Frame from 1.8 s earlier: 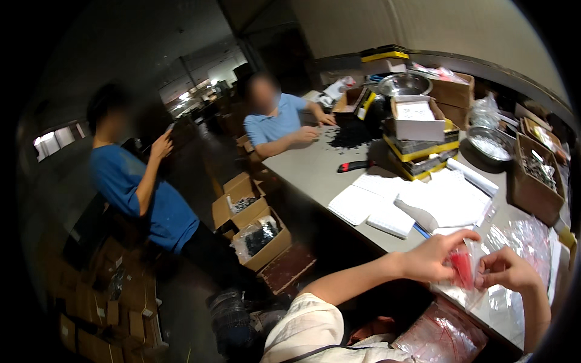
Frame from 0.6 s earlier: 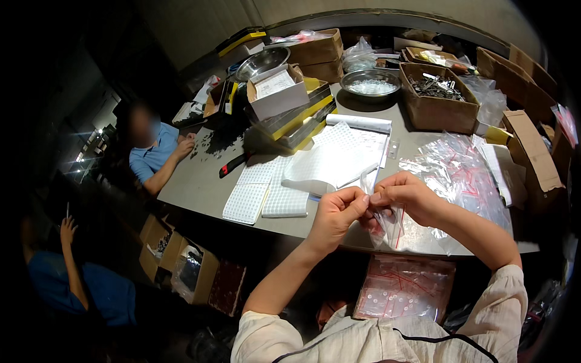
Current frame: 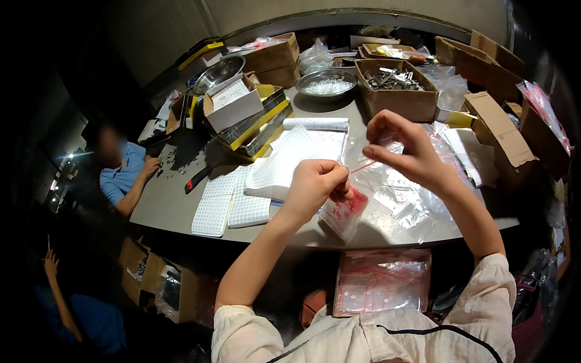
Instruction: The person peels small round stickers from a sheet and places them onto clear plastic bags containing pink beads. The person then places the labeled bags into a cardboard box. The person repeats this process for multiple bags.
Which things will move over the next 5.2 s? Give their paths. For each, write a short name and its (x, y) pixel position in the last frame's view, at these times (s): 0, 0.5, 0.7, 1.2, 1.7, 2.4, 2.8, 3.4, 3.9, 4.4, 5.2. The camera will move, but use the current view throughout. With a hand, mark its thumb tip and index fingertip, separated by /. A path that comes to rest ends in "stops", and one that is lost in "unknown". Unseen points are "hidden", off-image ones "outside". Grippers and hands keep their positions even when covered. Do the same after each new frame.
red-printed packet of zip bags: (344, 211) (348, 210) (349, 207) (348, 207) (344, 210) (355, 192) (360, 199) (380, 199) (383, 196) (542, 97) hidden
curled white sticker sheet: (274, 177) (274, 177) (274, 177) (274, 177) (274, 177) (274, 177) (274, 177) (274, 177) (274, 177) (285, 165) (274, 176)
left hand: (345, 171)/(346, 189) (358, 166)/(355, 184) (356, 162)/(355, 180) (352, 167)/(355, 182) (348, 165)/(352, 182) (330, 160)/(334, 160) (350, 158)/(349, 158) (345, 160)/(343, 161) (329, 161)/(330, 156) (282, 190)/(276, 162) (267, 197)/(261, 180)
right hand: (366, 152)/(373, 140) (366, 173)/(362, 156) (368, 165)/(366, 161) (365, 175)/(362, 172) (369, 210)/(358, 203) (372, 166)/(372, 154) (358, 172)/(360, 151) (401, 178)/(397, 168) (415, 172)/(414, 176) (533, 103)/(532, 101) (431, 261)/(425, 252)

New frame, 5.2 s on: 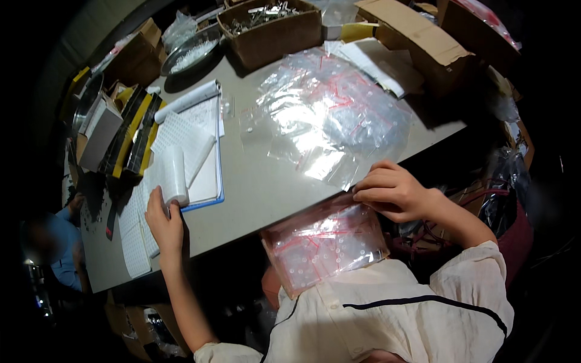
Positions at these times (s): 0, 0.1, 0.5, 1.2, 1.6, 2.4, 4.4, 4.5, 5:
curled white sticker sheet: (171, 175) (172, 173) (173, 171) (173, 168) (195, 172) (193, 183) (140, 197) stops
white sheet of round number stickers: (188, 141) (188, 141) (188, 141) (188, 141) (188, 141) (188, 141) (279, 211) (287, 213) (313, 238)
left hand: (171, 203)/(159, 188) (172, 201)/(159, 186) (172, 199)/(157, 188) (166, 193)/(155, 172) (180, 194)/(175, 173) (176, 189)/(159, 166) (261, 228)/(239, 193) (278, 228)/(262, 201) (295, 226)/(294, 218)
right hand: (371, 201)/(359, 194) (370, 214)/(355, 206) (362, 219)/(353, 208) (347, 233)/(353, 218) (309, 201)/(292, 181) (226, 169)/(226, 169) (300, 230)/(272, 200) (303, 231)/(285, 200) (333, 219)/(324, 209)

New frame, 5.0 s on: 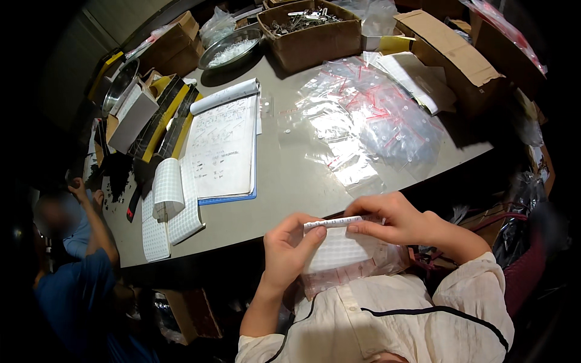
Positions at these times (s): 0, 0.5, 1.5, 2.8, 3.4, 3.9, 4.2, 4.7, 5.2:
white sheet of round number stickers: (338, 245) (330, 252) (294, 241) (326, 234) (327, 239) (327, 239) (328, 241) (328, 240) (319, 227)
small clear zip bag: (352, 171) (352, 171) (352, 171) (319, 175) (319, 177) (319, 177) (319, 181) (319, 179) (324, 174)
left hand: (323, 232)/(322, 224) (319, 233)/(317, 230) (259, 224)/(266, 218) (314, 203)/(311, 199) (314, 202)/(310, 195) (313, 201)/(310, 195) (314, 203)/(311, 195) (313, 202)/(311, 194) (298, 204)/(298, 201)
right hand: (360, 229)/(352, 218) (349, 231)/(344, 224) (346, 202)/(344, 185) (338, 174)/(321, 169) (327, 175)/(323, 170) (324, 174)/(322, 169) (338, 177)/(322, 168) (333, 173)/(325, 163) (325, 171)/(325, 149)

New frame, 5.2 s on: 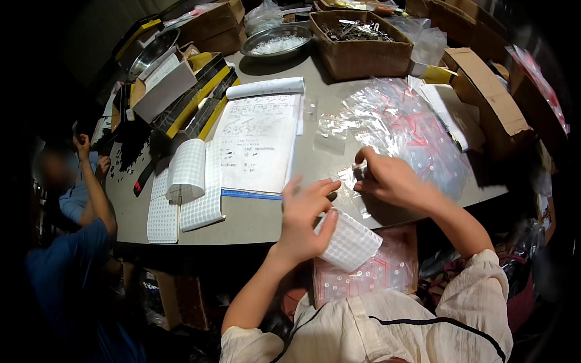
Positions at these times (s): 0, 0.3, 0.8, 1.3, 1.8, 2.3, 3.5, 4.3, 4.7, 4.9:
white sheet of round number stickers: (348, 240) (322, 238) (333, 228) (328, 224) (308, 209) (304, 202) (282, 227) (337, 262) (358, 275) (345, 275)
pile of clear zip bags: (407, 132) (407, 132) (407, 132) (407, 132) (407, 132) (407, 132) (407, 132) (410, 132) (401, 130) (392, 134)
small clear zip bag: (330, 133) (330, 133) (330, 133) (330, 133) (330, 135) (333, 142) (345, 186) hidden hidden hidden
small clear zip bag: (310, 108) (310, 108) (310, 108) (310, 108) (310, 108) (311, 114) (324, 150) hidden hidden hidden
left hand: (330, 215)/(330, 211) (281, 213)/(290, 210) (314, 215)/(315, 207) (312, 203)/(311, 198) (286, 194)/(285, 191) (278, 191)/(280, 187) (243, 207)/(249, 201) (316, 250)/(318, 241) (338, 262)/(341, 254) (328, 263)/(330, 255)
right hand: (358, 186)/(363, 164) (367, 229)/(364, 208) (362, 217)/(356, 202) (354, 208)/(347, 198) (340, 137)/(347, 129) (315, 113)/(318, 107) (353, 178)/(336, 154) (402, 214)/(414, 173) (338, 197)/(351, 152) (320, 214)/(322, 173)

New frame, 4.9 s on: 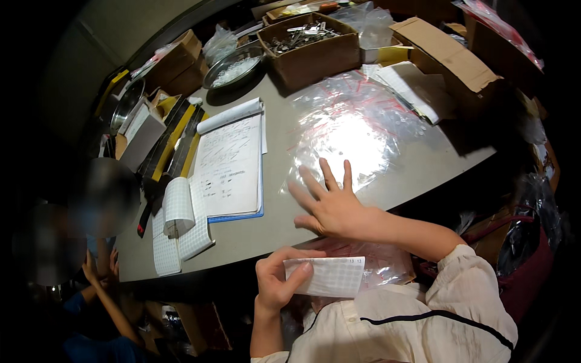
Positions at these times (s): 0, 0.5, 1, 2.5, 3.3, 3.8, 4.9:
white sheet of round number stickers: (328, 276) (314, 260) (319, 264) (283, 266) (282, 264) (314, 257) (304, 263)
left hand: (309, 267)/(310, 259) (294, 256)/(292, 251) (301, 253)/(300, 247) (258, 262)/(260, 258) (257, 259)/(258, 255) (285, 253)/(296, 243) (272, 260)/(285, 253)
right hand: (299, 222)/(293, 184) (353, 224)/(333, 202) (352, 240)/(339, 231) (316, 211)/(313, 194) (319, 190)/(302, 158) (324, 239)/(310, 224) (338, 202)/(333, 193)

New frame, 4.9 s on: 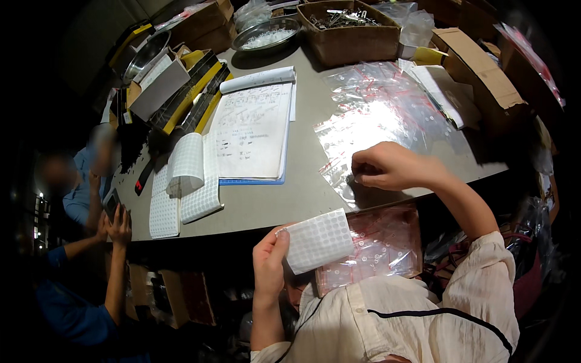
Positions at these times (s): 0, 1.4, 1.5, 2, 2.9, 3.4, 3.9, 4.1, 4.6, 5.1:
white sheet of round number stickers: (318, 240) (337, 249) (333, 250) (364, 260) (368, 265) (334, 252) (313, 250) (305, 253) (311, 249) (309, 250)
small clear zip bag: (343, 184) (371, 192) (381, 220) hidden hidden hidden hidden hidden hidden hidden
small clear zip bag: hidden hidden hidden hidden hidden hidden (352, 185) (357, 201) hidden hidden
left hand: (285, 233)/(298, 227) (304, 238)/(316, 226) (300, 240)/(309, 229) (340, 233)/(345, 231) (340, 232)/(351, 227) (298, 231)/(308, 227) (271, 235)/(281, 229) (263, 237)/(273, 229) (270, 231)/(280, 224) (266, 232)/(277, 226)
right hand: (363, 183)/(359, 172) (388, 197)/(393, 175) (389, 214)/(393, 189) (355, 231)/(349, 223) (362, 244)/(354, 234) (372, 216)/(371, 204) (363, 182)/(369, 170) (373, 205)/(375, 181) (386, 189)/(380, 177) (381, 178)/(390, 158)

